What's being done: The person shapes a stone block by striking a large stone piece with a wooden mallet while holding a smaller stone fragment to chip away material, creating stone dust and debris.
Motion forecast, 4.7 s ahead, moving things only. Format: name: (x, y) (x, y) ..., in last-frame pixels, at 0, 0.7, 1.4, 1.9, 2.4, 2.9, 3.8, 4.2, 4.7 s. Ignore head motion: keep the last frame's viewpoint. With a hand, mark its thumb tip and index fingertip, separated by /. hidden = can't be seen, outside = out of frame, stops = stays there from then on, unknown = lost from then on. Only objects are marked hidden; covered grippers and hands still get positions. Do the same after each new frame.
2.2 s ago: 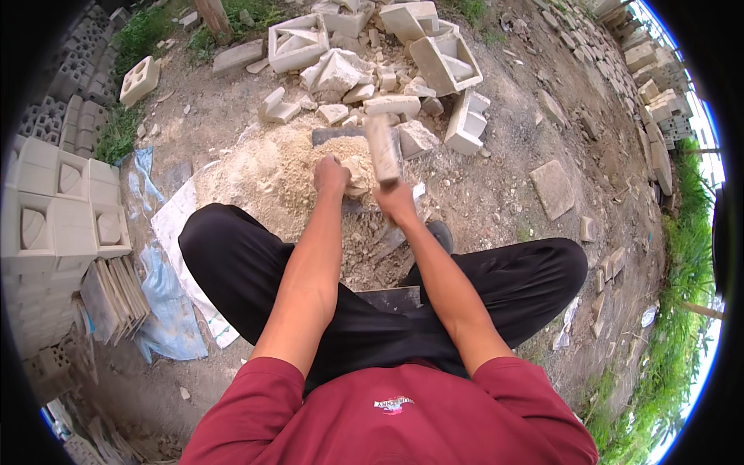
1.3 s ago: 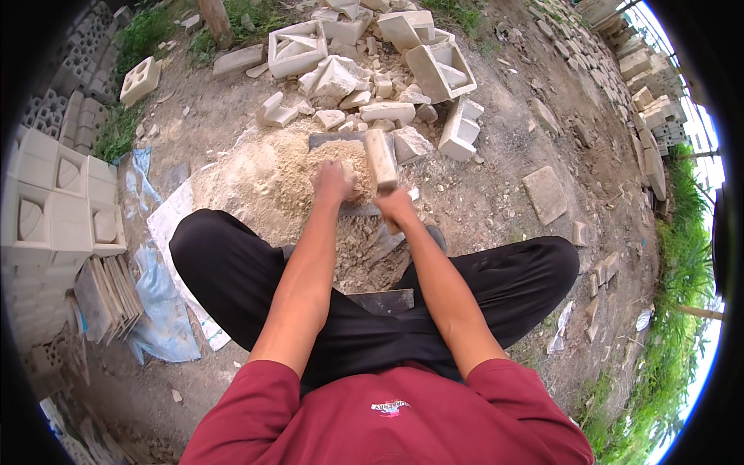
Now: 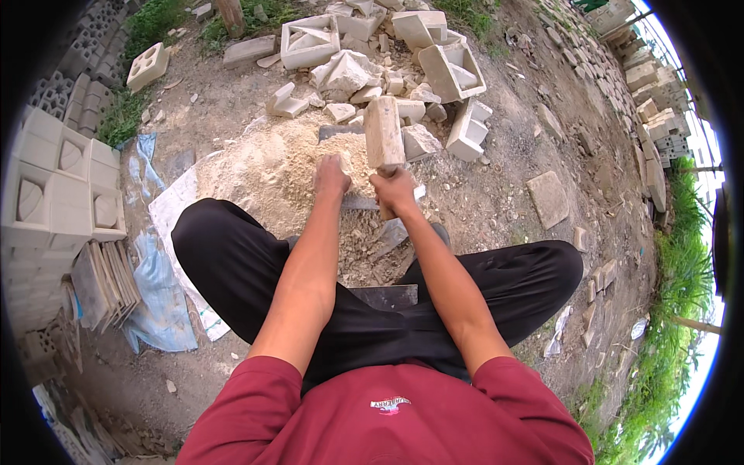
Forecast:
wooden mallet: (385, 138) (386, 160) (411, 147) (350, 162) (373, 146) (391, 152) (408, 173) (397, 164) (391, 154)
cream stone chunk: (344, 165) (351, 166) (345, 167) (297, 133) (297, 138) (300, 160) (355, 170) (362, 172) (363, 173)
left hand: (345, 178)/(339, 157) (352, 170)/(346, 157) (353, 185)/(343, 158) (320, 143)/(279, 131) (316, 150)/(274, 130) (320, 167)/(282, 150) (362, 190)/(346, 150) (363, 186)/(355, 158) (360, 187)/(356, 167)
right hand: (373, 183)/(378, 183) (382, 194)/(390, 196) (398, 182)/(406, 185) (349, 200)/(360, 200) (362, 183)/(368, 184) (383, 189)/(393, 189) (401, 208)/(405, 213) (388, 197)/(398, 199) (380, 191)/(389, 184)

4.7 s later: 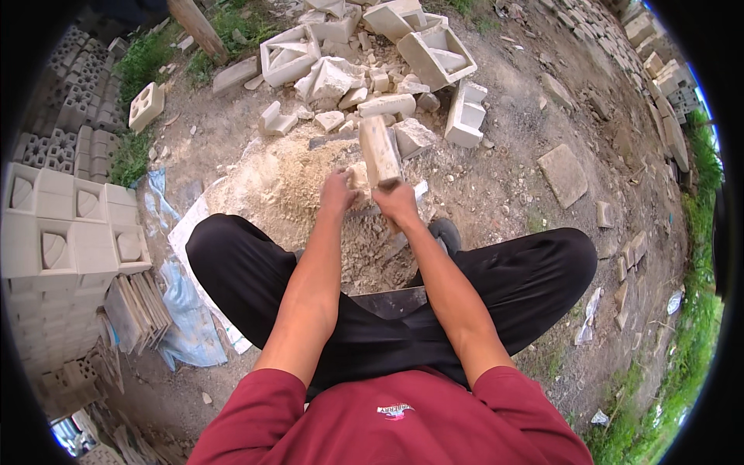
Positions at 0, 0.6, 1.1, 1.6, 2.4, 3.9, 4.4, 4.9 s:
wooden mallet: (379, 155) (380, 133) (382, 148) (378, 163) (380, 139) (379, 164) (374, 155) (368, 147)
right hand: (374, 194)/(383, 185) (373, 177)/(382, 174) (374, 185)/(384, 178) (377, 193)/(387, 188) (371, 185)/(383, 180) (375, 194)/(383, 192) (374, 193)/(384, 186) (374, 186)/(383, 182)

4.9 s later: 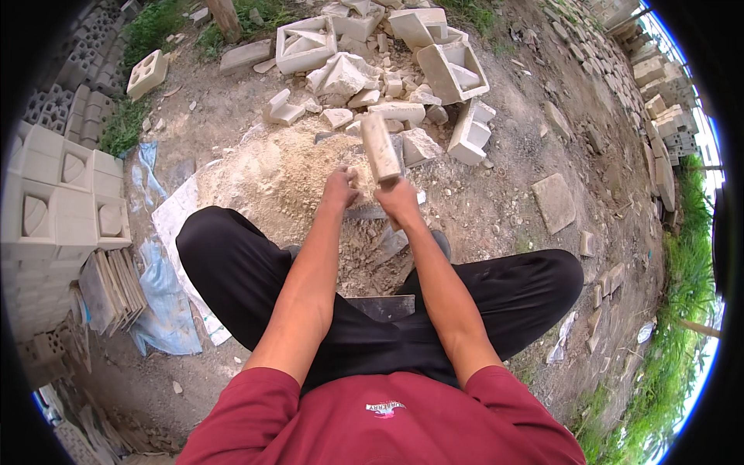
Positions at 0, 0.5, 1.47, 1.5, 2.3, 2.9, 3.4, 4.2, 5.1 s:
wooden mallet: (380, 151) (386, 142) (385, 155) (379, 152) (384, 152) (368, 161) (411, 175) (389, 162) (395, 161)
cream stone chunk: (360, 179) (364, 178) (346, 184) (340, 181) (305, 147) (296, 155) (359, 177) (364, 169) (368, 167)
left hand: (360, 192)/(355, 173) (359, 189)/(351, 171) (348, 179)/(336, 170) (349, 178)/(338, 169) (295, 142)/(283, 148) (300, 148)/(293, 155) (355, 168)/(345, 171) (365, 161)/(350, 158) (361, 151)/(353, 156)
right hand: (380, 191)/(389, 188) (378, 182)/(388, 181) (376, 193)/(386, 194) (376, 194)/(386, 194) (366, 192)/(375, 190) (365, 197)/(376, 196) (387, 204)/(391, 208) (375, 200)/(383, 204) (381, 196)/(388, 197)

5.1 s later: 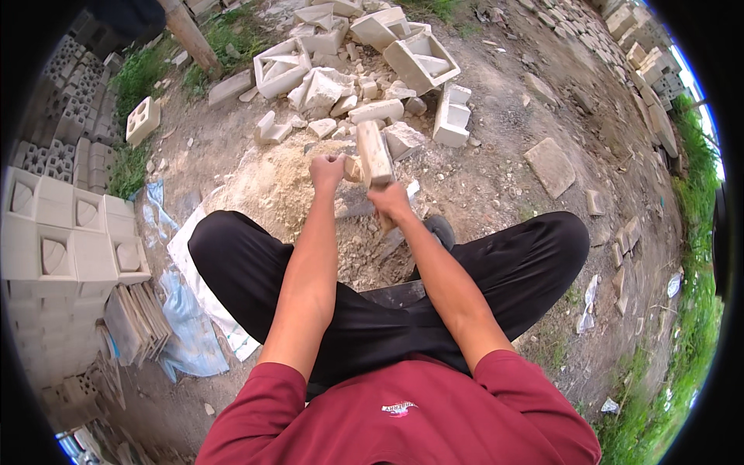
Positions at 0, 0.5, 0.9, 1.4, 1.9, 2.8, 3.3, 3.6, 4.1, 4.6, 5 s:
wooden mallet: (374, 157) (378, 165) (372, 167) (374, 167) (365, 153) (366, 144) (368, 154) (365, 148) (368, 146) (376, 163) (377, 165)
cream stone chunk: (351, 169) (351, 171) (339, 175) (338, 183) (344, 179) (338, 178) (343, 180) (337, 181) (332, 187) (338, 161) (334, 162)
left hand: (341, 155)/(335, 162) (351, 174)/(334, 162) (347, 181)/(322, 167) (347, 193)/(328, 181) (343, 185)/(334, 180) (339, 188)/(335, 181) (343, 188)/(338, 183) (338, 190)/(333, 185) (336, 186)/(326, 178) (343, 165)/(336, 157) (337, 161)/(329, 165)
right hand: (368, 193)/(376, 193) (370, 201)/(378, 203) (376, 203)/(384, 203) (373, 202)/(384, 204) (362, 187)/(371, 186) (357, 183)/(364, 183) (360, 188)/(369, 187) (358, 187)/(366, 192) (363, 184)/(372, 188) (375, 198)/(380, 198) (375, 199)/(379, 199)

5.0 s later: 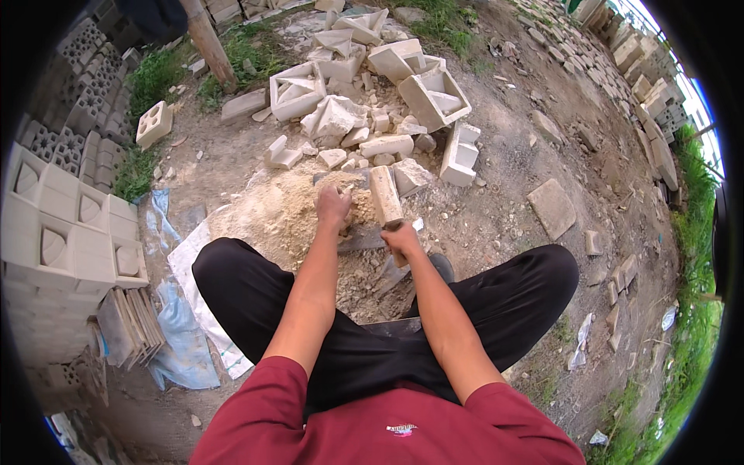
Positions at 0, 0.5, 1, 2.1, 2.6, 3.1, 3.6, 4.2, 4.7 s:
wooden mallet: (386, 199) (377, 191) (363, 205) (365, 198) (392, 188) (379, 194) (384, 175) (378, 187) (392, 189)
cream stone chunk: (345, 195) (345, 215) (342, 212) (329, 220) (329, 220) (329, 220) (330, 222) (322, 218) (322, 218)
small stone fragment: hidden hidden hidden (313, 187) (325, 182) (312, 188) (333, 196) (356, 205) (361, 210)
left hand: (347, 191)/(339, 194) (349, 214)/(342, 198) (344, 204)/(339, 184) (320, 187)/(310, 179) (329, 184)/(320, 177) (317, 187)/(307, 180) (316, 208)/(311, 196) (360, 209)/(355, 204) (360, 210)/(359, 206)
right hand: (382, 233)/(385, 233) (372, 225)/(381, 229) (374, 239)/(382, 236) (365, 225)/(375, 222) (387, 217)/(396, 216) (373, 227)/(384, 228) (390, 204)/(395, 205) (378, 218)/(389, 217) (387, 225)/(393, 227)

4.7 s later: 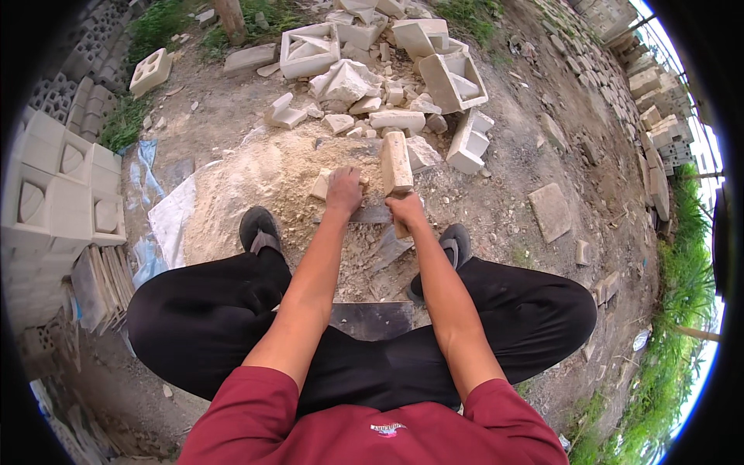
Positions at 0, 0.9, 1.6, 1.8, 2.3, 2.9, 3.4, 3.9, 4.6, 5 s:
wooden mallet: (396, 165) (385, 152) (381, 173) (384, 156) (392, 152) (380, 165) (389, 174) (381, 171) (368, 150) (371, 151)
left hand: (360, 183)/(359, 178) (360, 185)/(362, 184) (364, 183)/(362, 184) (358, 184)/(358, 185) (360, 183)/(360, 186) (364, 185)/(364, 187) (366, 191)/(365, 190) (366, 190)/(366, 186) (337, 189)/(316, 172) (333, 180)/(311, 160)
right hand: (386, 201)/(391, 205) (377, 190)/(384, 193) (378, 204)/(389, 204) (377, 194)/(384, 196) (380, 189)/(386, 191) (372, 195)/(381, 194) (380, 200)/(390, 198) (379, 201)/(387, 199) (361, 193)/(368, 195) (361, 192)/(369, 196)

